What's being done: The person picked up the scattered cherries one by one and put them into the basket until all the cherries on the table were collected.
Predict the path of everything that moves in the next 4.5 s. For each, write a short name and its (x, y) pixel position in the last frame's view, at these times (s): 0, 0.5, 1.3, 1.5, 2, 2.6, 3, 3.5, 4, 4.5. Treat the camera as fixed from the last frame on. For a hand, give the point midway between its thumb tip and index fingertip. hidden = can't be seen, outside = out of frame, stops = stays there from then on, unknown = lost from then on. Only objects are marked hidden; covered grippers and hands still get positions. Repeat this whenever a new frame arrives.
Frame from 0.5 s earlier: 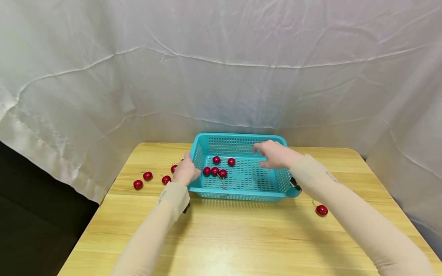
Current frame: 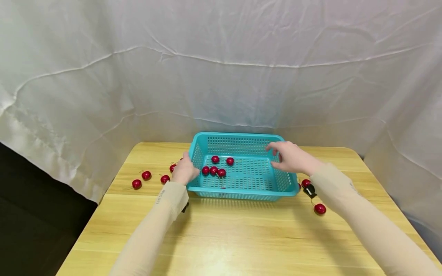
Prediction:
right hand: (270, 158) (289, 162) (314, 177) (318, 180) (314, 192) (308, 203) (307, 208) (311, 209) (314, 210) (315, 210)

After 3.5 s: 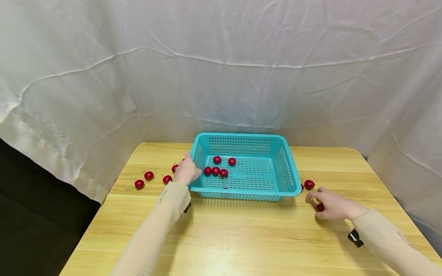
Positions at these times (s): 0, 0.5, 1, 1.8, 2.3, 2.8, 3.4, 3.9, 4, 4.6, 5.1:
red cherry: (320, 207) (319, 207) (318, 207) (318, 206) (319, 205) (320, 202) (323, 195) (320, 180) (318, 176) (297, 163) (276, 152)
right hand: (313, 209) (316, 210) (317, 210) (319, 212) (319, 211) (319, 207) (321, 200) (317, 184) (315, 180) (290, 165) (270, 156)

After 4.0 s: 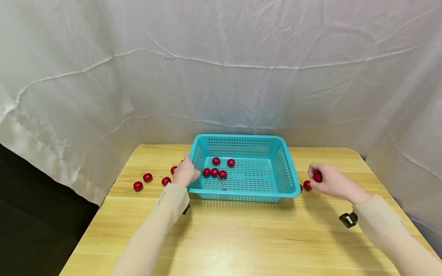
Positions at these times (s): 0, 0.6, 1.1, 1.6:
red cherry: (317, 176) (295, 163) (275, 153) (255, 145)
right hand: (314, 181) (289, 166) (269, 157) (250, 148)

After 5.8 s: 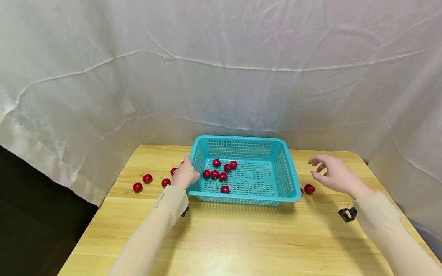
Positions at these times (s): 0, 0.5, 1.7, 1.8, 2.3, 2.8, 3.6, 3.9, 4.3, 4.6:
red cherry: (309, 189) (309, 189) (311, 188) (311, 188) (314, 190) (316, 192) (317, 188) (320, 185) (320, 179) (320, 175)
right hand: (311, 168) (314, 182) (308, 191) (307, 192) (310, 195) (313, 197) (316, 195) (317, 190) (318, 185) (318, 179)

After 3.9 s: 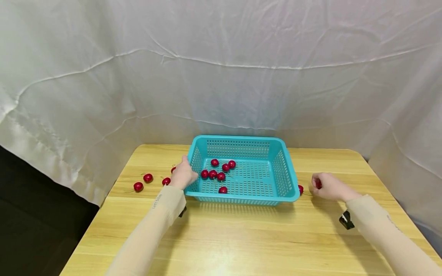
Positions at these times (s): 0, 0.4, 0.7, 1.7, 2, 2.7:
red cherry: (318, 184) (319, 179) (319, 174) (294, 154) (280, 148) (251, 148)
right hand: (316, 189) (317, 184) (317, 178) (289, 158) (273, 153) (245, 154)

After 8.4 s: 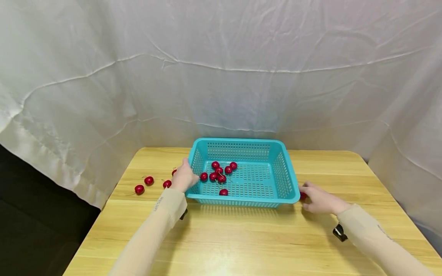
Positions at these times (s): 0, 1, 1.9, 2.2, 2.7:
red cherry: (303, 196) (314, 200) (316, 195) (317, 188) (320, 175)
right hand: (298, 199) (310, 204) (315, 201) (315, 193) (316, 179)

